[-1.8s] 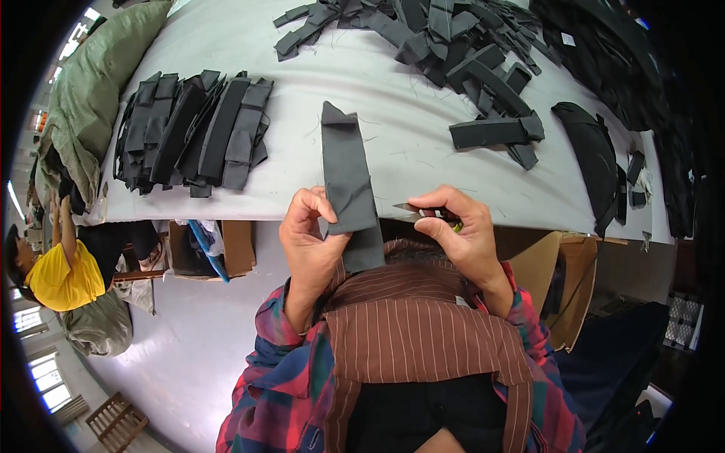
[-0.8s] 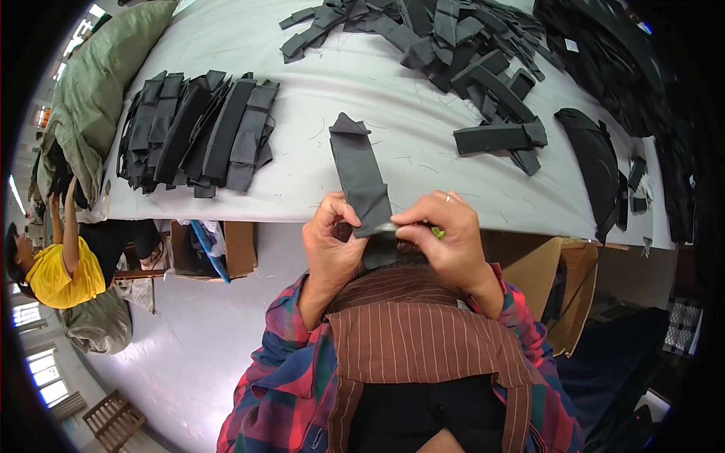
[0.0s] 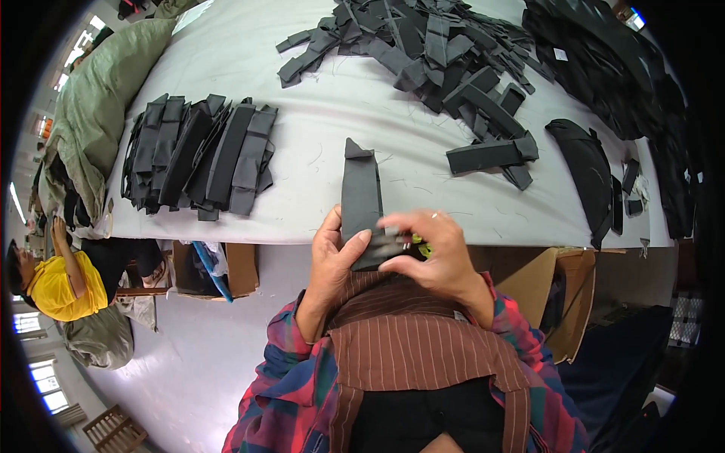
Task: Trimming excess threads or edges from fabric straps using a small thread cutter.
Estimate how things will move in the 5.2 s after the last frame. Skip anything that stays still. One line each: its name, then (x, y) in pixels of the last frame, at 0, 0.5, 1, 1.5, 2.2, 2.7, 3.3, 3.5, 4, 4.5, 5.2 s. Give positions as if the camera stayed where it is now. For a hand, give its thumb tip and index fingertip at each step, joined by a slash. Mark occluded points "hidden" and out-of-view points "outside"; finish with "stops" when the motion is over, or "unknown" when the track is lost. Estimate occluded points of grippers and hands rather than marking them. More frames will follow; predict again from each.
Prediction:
thread snips with neon yellow ribbon: (406, 241) (417, 219) (406, 225) (391, 224) (408, 223) (443, 208) (431, 194) (403, 213) (407, 218) (412, 211) (431, 233)
dark gray fabric strap: (361, 206) (367, 212) (367, 213) (373, 213) (361, 216) (364, 217) (373, 207) (374, 201) (384, 216) (381, 207) (390, 211)
left hand: (368, 233)/(363, 206) (374, 242)/(371, 211) (370, 245)/(371, 215) (375, 249)/(370, 238) (362, 241)/(357, 220) (368, 243)/(364, 216) (371, 253)/(373, 227) (372, 252)/(380, 222) (376, 216)/(362, 178) (392, 206)/(374, 186) (400, 220)/(388, 197)
right hand: (394, 252)/(389, 235) (403, 224)/(408, 216) (399, 229)/(404, 221) (384, 231)/(390, 220) (387, 228)/(391, 215) (428, 205)/(430, 195) (423, 196)/(419, 180) (390, 212)/(400, 179) (395, 217)/(394, 186) (406, 213)/(407, 178) (431, 234)/(433, 227)

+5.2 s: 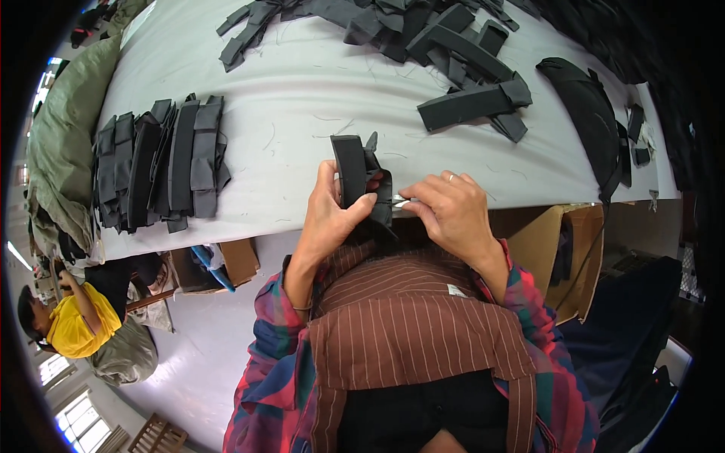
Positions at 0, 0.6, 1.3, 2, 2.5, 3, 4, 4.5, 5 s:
right hand: (411, 204)/(412, 196) (411, 205)/(410, 198) (412, 198)/(410, 197) (410, 203)/(408, 197) (410, 203)/(414, 198) (408, 204)/(408, 197) (389, 208)/(388, 197) (385, 206)/(384, 199) (392, 207)/(388, 206)

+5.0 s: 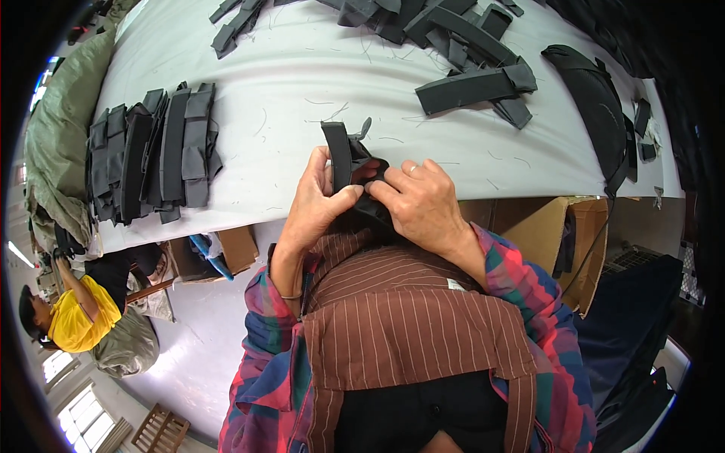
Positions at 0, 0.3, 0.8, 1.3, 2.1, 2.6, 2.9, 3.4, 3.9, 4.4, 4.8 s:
thread snips with neon yellow ribbon: hidden (408, 188) (376, 114) (362, 189) (442, 113) (442, 114) (451, 124) (460, 151) (392, 200) (448, 123) (421, 76)
dark gray fabric strap: (350, 174) (278, 192) (279, 169) (120, 150) (140, 167) stops
dark gray fabric strap: (473, 88) (473, 88) (473, 88) (473, 88) (473, 88) (481, 98) (484, 96) (477, 69) (397, 43) (350, 43) (362, 35)
dark gray fabric strap with black facing: (477, 37) (477, 37) (477, 37) (477, 37) (477, 37) (477, 37) (477, 37) (477, 37) (450, 44) (386, 50) (386, 50)
left hand: (359, 187)/(352, 153) (269, 194)/(276, 152) (284, 188)/(269, 135) (132, 164)/(100, 139) (223, 250)/(267, 181) unknown
right hand: (389, 195)/(384, 193) (402, 192)/(390, 178) (371, 121)/(363, 104) (353, 192)/(336, 186) (443, 121)/(436, 103) (445, 118)/(434, 96) (449, 122)/(439, 105) (449, 131)/(448, 129) (374, 183)/(367, 171) (429, 125)/(422, 98) (415, 82)/(416, 67)

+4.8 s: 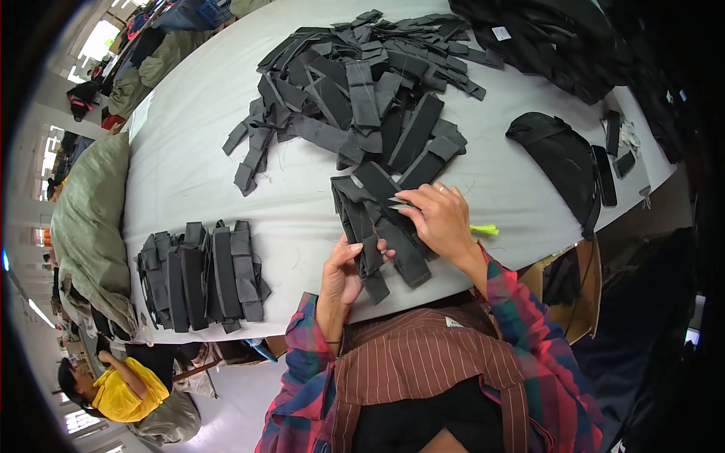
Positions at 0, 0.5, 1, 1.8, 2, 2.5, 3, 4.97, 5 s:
thread snips with neon yellow ribbon: (408, 205) (407, 212) (402, 204) (387, 237) (386, 238) (387, 266) (399, 277) (397, 230) (398, 230)
dark gray fabric strap: (360, 234) (352, 250) (354, 260) (368, 272) (371, 278) (355, 276) (356, 279) (351, 237) (352, 237)
left hand: (357, 246)/(367, 224) (336, 257)/(367, 244) (349, 268)/(362, 241) (361, 260)/(354, 234) (366, 265)/(359, 239) (344, 263)/(338, 242) (342, 261)/(339, 237) (369, 258)/(374, 234) (371, 261)/(376, 236)
right hand: (404, 211)/(403, 198) (405, 216)/(403, 204) (399, 206)/(402, 203) (386, 244)/(384, 229) (385, 245)/(382, 231) (391, 262)/(386, 257) (397, 282)/(396, 269) (399, 236)/(398, 221) (398, 235)/(398, 220)

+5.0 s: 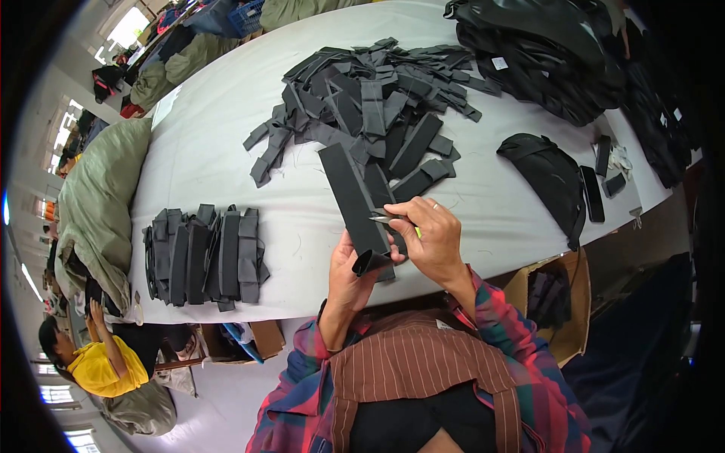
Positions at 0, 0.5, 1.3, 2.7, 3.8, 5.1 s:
thread snips with neon yellow ribbon: (392, 216) (399, 217) (400, 229) (442, 227) (410, 275) (397, 272)
dark gray fabric strap: (352, 206) (358, 201) (377, 218) (384, 225) (376, 263) (365, 271)
left hand: (367, 241)/(373, 223) (371, 235)/(376, 222) (386, 249)/(387, 231) (378, 244)/(381, 234) (363, 285)/(371, 274) (359, 284)/(352, 272)
right hand: (392, 222)/(393, 208) (400, 219)/(403, 210) (391, 231)/(385, 218) (428, 236)/(429, 212) (403, 285)/(407, 270) (388, 282)/(384, 263)

